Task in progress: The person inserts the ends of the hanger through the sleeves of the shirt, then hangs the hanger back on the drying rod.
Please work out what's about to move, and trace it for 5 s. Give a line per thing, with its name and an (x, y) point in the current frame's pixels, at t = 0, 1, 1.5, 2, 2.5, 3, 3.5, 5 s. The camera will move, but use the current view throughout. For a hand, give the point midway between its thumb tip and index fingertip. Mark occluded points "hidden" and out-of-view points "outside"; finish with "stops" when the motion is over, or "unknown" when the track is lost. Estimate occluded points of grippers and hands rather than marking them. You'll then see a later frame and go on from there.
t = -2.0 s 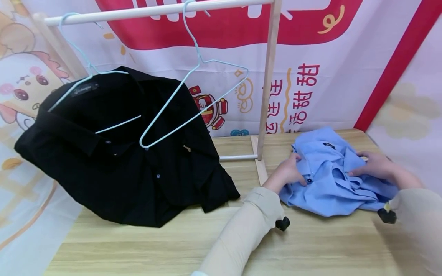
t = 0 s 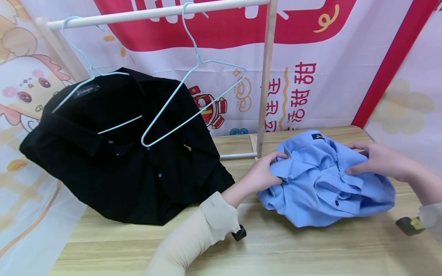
light blue shirt: (323, 181) (292, 186) (264, 196) (241, 204) (242, 206) (244, 207) (245, 208) (241, 203)
left hand: (282, 168) (250, 167) (221, 175) (194, 189) (196, 190) (199, 196) (193, 185) (166, 169)
right hand: (340, 159) (312, 166) (291, 175) (269, 183) (263, 186) (264, 184) (266, 174) (270, 171)

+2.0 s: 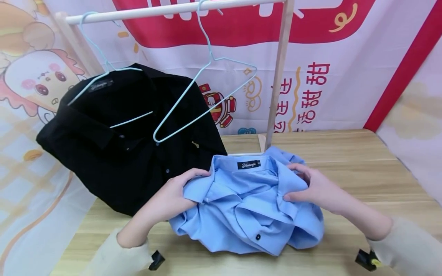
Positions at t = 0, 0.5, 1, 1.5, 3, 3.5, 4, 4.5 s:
light blue shirt: (249, 204) (249, 206) (251, 207) (252, 208) (248, 203) (243, 196) (246, 203) (245, 207)
left hand: (201, 186) (203, 187) (206, 194) (200, 182) (175, 165) (166, 153) (178, 173) (173, 183)
right hand: (278, 184) (271, 186) (272, 185) (274, 175) (279, 172) (293, 157) (282, 169) (286, 168)

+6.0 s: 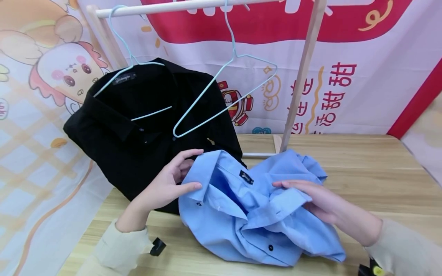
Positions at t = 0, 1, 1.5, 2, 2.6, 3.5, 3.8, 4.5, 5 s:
light blue shirt: (258, 210) (264, 206) (269, 202) (273, 191) (270, 205) (269, 196) (265, 204) (259, 197) (260, 203)
left hand: (198, 167) (198, 166) (193, 167) (189, 157) (213, 173) (186, 157) (192, 164) (173, 156) (181, 167)
right hand: (274, 181) (299, 189) (311, 155) unknown

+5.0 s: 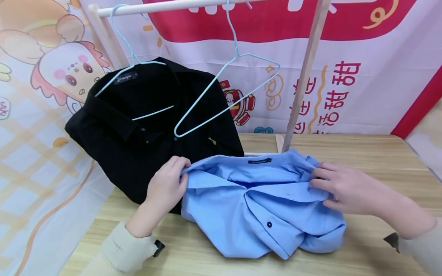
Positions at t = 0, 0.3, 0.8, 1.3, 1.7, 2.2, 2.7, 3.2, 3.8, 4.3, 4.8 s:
left hand: (183, 167) (187, 171) (193, 170) (200, 175) (197, 169) (192, 162) (201, 164) (197, 168) (199, 172) (196, 172) (183, 150)
right hand: (309, 190) (300, 190) (288, 179) (294, 180) (309, 169) (313, 173) (324, 177) (310, 173) (310, 171) (305, 169) (303, 168)

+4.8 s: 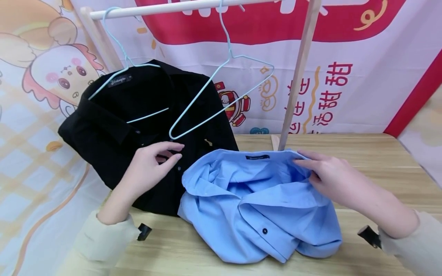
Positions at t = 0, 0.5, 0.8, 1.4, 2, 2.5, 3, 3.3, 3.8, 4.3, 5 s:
light blue wire hanger: (229, 75) (229, 75) (230, 75) (232, 77) (222, 64) (213, 68) (198, 77) (193, 96) (189, 120) (206, 139) (214, 151)
left hand: (178, 152) (172, 114) (179, 108) (180, 108) (169, 104) (155, 112) (139, 124) (134, 138) (133, 157) (143, 165) (149, 169)
right hand: (298, 168) (297, 167) (297, 169) (297, 170) (297, 168) (297, 168) (297, 168) (296, 169) (297, 167) (303, 163) (307, 157)

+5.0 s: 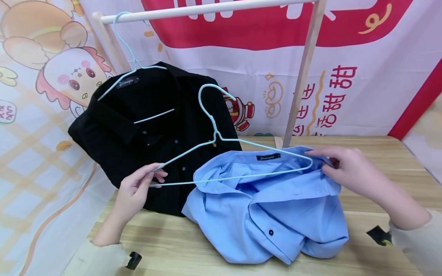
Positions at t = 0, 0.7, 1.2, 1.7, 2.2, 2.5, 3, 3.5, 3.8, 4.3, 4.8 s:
light blue shirt: (267, 205) (267, 206) (268, 205) (267, 208) (269, 211) (272, 213) (273, 212) (273, 212) (274, 213) (278, 214) (278, 213)
light blue wire hanger: (219, 152) (249, 159) (256, 156) (258, 150) (269, 161) (276, 164) (275, 164) (277, 161) (281, 159) (287, 162) (289, 164)
left hand: (155, 169) (180, 173) (189, 170) (189, 168) (198, 172) (202, 172) (200, 171) (201, 169) (199, 161) (210, 167) (214, 174)
right hand: (311, 159) (310, 159) (310, 155) (297, 161) (299, 160) (291, 161) (297, 160) (299, 162) (303, 161) (309, 162) (314, 166)

